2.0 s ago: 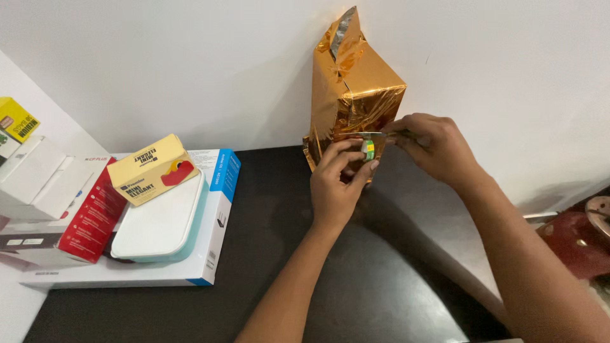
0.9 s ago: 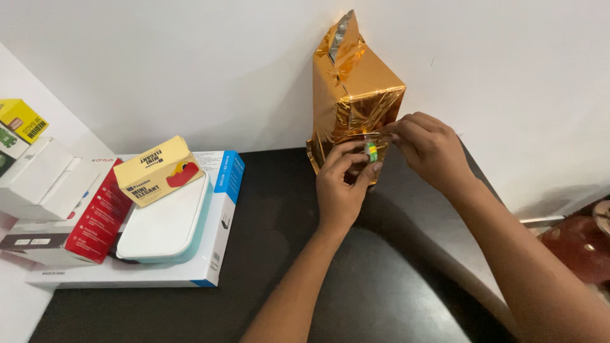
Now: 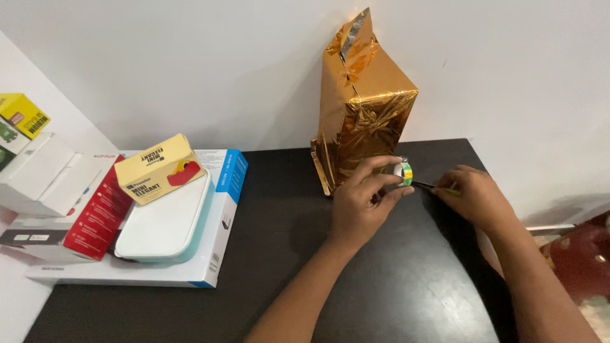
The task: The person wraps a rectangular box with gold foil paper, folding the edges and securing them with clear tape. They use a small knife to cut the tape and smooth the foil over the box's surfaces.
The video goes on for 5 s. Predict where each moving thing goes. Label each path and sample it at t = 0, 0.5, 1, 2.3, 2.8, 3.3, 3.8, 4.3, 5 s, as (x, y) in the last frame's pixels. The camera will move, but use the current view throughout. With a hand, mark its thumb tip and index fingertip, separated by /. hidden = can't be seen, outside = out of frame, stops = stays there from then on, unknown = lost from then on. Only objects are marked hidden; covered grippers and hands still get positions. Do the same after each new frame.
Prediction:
gold foil-wrapped box: (363, 112) (363, 112) (363, 112) (363, 112) (363, 112) (363, 112) (363, 111) (380, 116) (370, 142)
small clear tape roll with green-yellow core: (404, 174) (400, 177) (398, 181) (206, 202) (203, 214) (201, 226) stops
small knife with neon green handle: (441, 190) (447, 205) stops
left hand: (413, 190)/(401, 184) (401, 188)/(398, 181) (393, 180)/(379, 165) (172, 200)/(156, 188) (175, 225)/(159, 208) (163, 222)/(145, 209) (356, 179)/(305, 131) (377, 194)/(335, 141) (342, 164)/(304, 132)
right hand: (435, 191)/(440, 186) (401, 188)/(404, 178) (400, 189)/(404, 178) (191, 210)/(212, 221) (186, 216)/(205, 236) (238, 195)/(239, 207) (374, 167)/(415, 135) (356, 174)/(414, 130) (390, 189)/(403, 129)

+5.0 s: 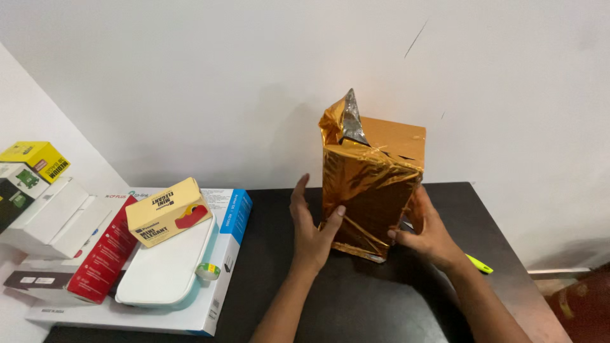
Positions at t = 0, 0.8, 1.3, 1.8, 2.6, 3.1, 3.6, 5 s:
gold foil-wrapped box: (372, 186) (371, 192) (363, 202) (357, 201) (343, 189) (342, 201) (341, 202) (336, 191)
left hand: (344, 209)/(307, 176) (365, 232)/(308, 172) (364, 235)/(311, 176) (362, 231)/(310, 174) (340, 205)/(304, 177) (340, 168)/(317, 129) (325, 167)/(339, 158) (342, 213)/(344, 193)
right hand: (391, 235)/(403, 175) (399, 218)/(404, 184) (318, 153)/(348, 110) (336, 151)/(335, 144) (384, 130)/(385, 130) (352, 193)/(355, 167) (338, 207)/(340, 171) (346, 189)/(345, 163)

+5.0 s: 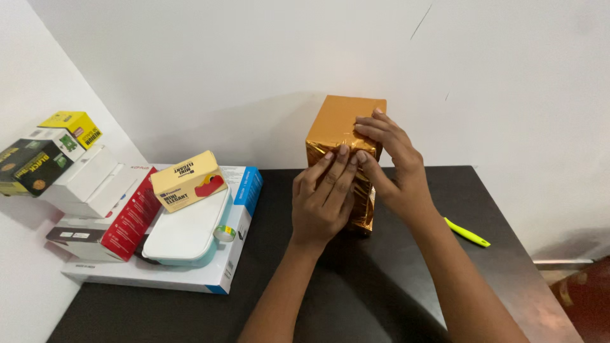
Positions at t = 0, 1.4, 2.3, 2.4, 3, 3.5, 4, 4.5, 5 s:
gold foil-wrapped box: (347, 160) (347, 154) (342, 142) (344, 141) (349, 146) (357, 150) (359, 152) stops
small clear tape roll with green-yellow core: (225, 233) (225, 233) hidden hidden (276, 223) (413, 185) (405, 175) (398, 174) (390, 172)
left hand: (353, 179)/(355, 159) (376, 181)/(343, 145) (368, 178)/(340, 149) (368, 178)/(341, 148) (373, 180)/(355, 151) (380, 185)/(365, 154) (384, 185)/(374, 157) stops
right hand: (358, 154)/(357, 130) (363, 152)/(364, 134) (228, 229)/(211, 218) (230, 224)/(216, 219) (269, 227)/(260, 221) (416, 180)/(417, 170) (388, 164)/(401, 164) (378, 160)/(385, 159) (378, 160)/(383, 156)

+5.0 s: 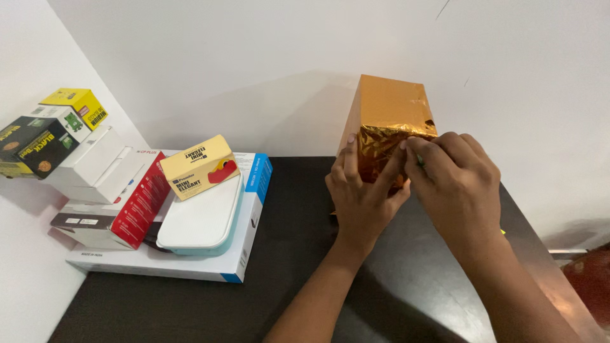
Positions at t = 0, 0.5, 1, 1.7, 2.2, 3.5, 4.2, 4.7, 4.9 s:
gold foil-wrapped box: (389, 139) (386, 140) (385, 142) (374, 144) (372, 140) (368, 141) (372, 141) (391, 146) (389, 151)
small clear tape roll with green-yellow core: (420, 160) (430, 155) hidden hidden (395, 169) (409, 166) (414, 164) (453, 158) (446, 152)
left hand: (409, 176)/(403, 146) (409, 173)/(398, 142) (413, 176)/(399, 142) (410, 172)/(379, 137) (396, 171)/(376, 139) (399, 177)/(390, 148) (409, 180)/(387, 142) (455, 142)/(470, 121) (455, 126)/(453, 113)
right hand: (410, 147)/(416, 143) (416, 149)/(422, 141) (411, 159)/(414, 145) (404, 169)/(392, 136) (392, 174)/(412, 144) (404, 172)/(411, 159) (413, 172)/(420, 163) (444, 155)/(448, 151) (445, 155)/(450, 149)

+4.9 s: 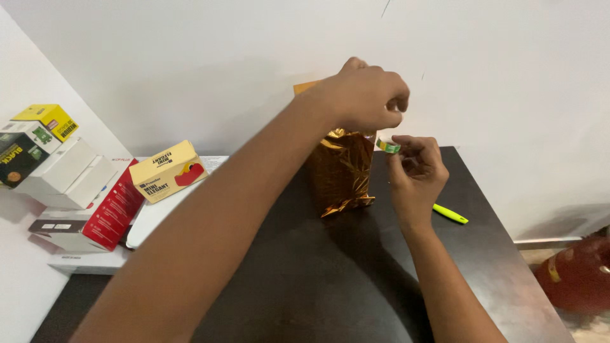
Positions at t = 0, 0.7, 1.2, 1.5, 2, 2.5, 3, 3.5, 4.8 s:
small clear tape roll with green-yellow core: (388, 145) (385, 143) (393, 142) (393, 143) (396, 138) (394, 139) (393, 144) (395, 145) (419, 197)
small knife with neon green handle: (439, 210) (439, 210) (439, 210) (423, 207) (426, 175) (409, 207) (381, 187) (374, 179) (373, 228)
left hand: (395, 119)/(397, 107) (378, 139)/(380, 134) (388, 140)/(392, 134) (386, 139)/(390, 131) (390, 134)/(394, 122) (390, 136)/(394, 124) (388, 143)/(388, 135) (390, 142)/(391, 134) (415, 188)/(400, 189)
right hand: (391, 148)/(394, 142) (387, 142)/(393, 139) (406, 171)/(416, 155) (418, 208)/(423, 204) (428, 168)/(431, 166) (406, 209)/(415, 184) (380, 184)/(391, 172) (369, 174)/(384, 165) (405, 193)/(424, 183)

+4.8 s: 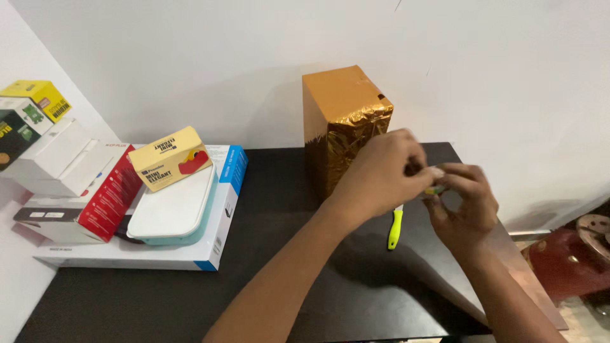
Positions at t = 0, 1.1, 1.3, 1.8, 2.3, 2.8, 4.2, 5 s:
gold foil-wrapped box: (345, 131) (345, 131) (345, 131) (345, 131) (345, 131) (345, 131) (328, 133) (365, 159)
small clear tape roll with green-yellow core: (434, 186) (370, 201) (369, 200) (346, 208) (229, 199) (215, 211) stops
left hand: (430, 176)/(413, 178) (364, 200)/(363, 194) (360, 198)/(362, 197) (333, 201)/(331, 204) (202, 197)/(195, 199) (195, 210)/(173, 205) (321, 165)/(311, 153) (321, 168)/(346, 170)
right hand: (419, 182)/(441, 172) (374, 207)/(377, 198) (375, 208)/(375, 198) (350, 215)/(353, 203) (230, 206)/(234, 201) (210, 220)/(210, 204) (368, 181)/(364, 168) (436, 171)/(395, 160)

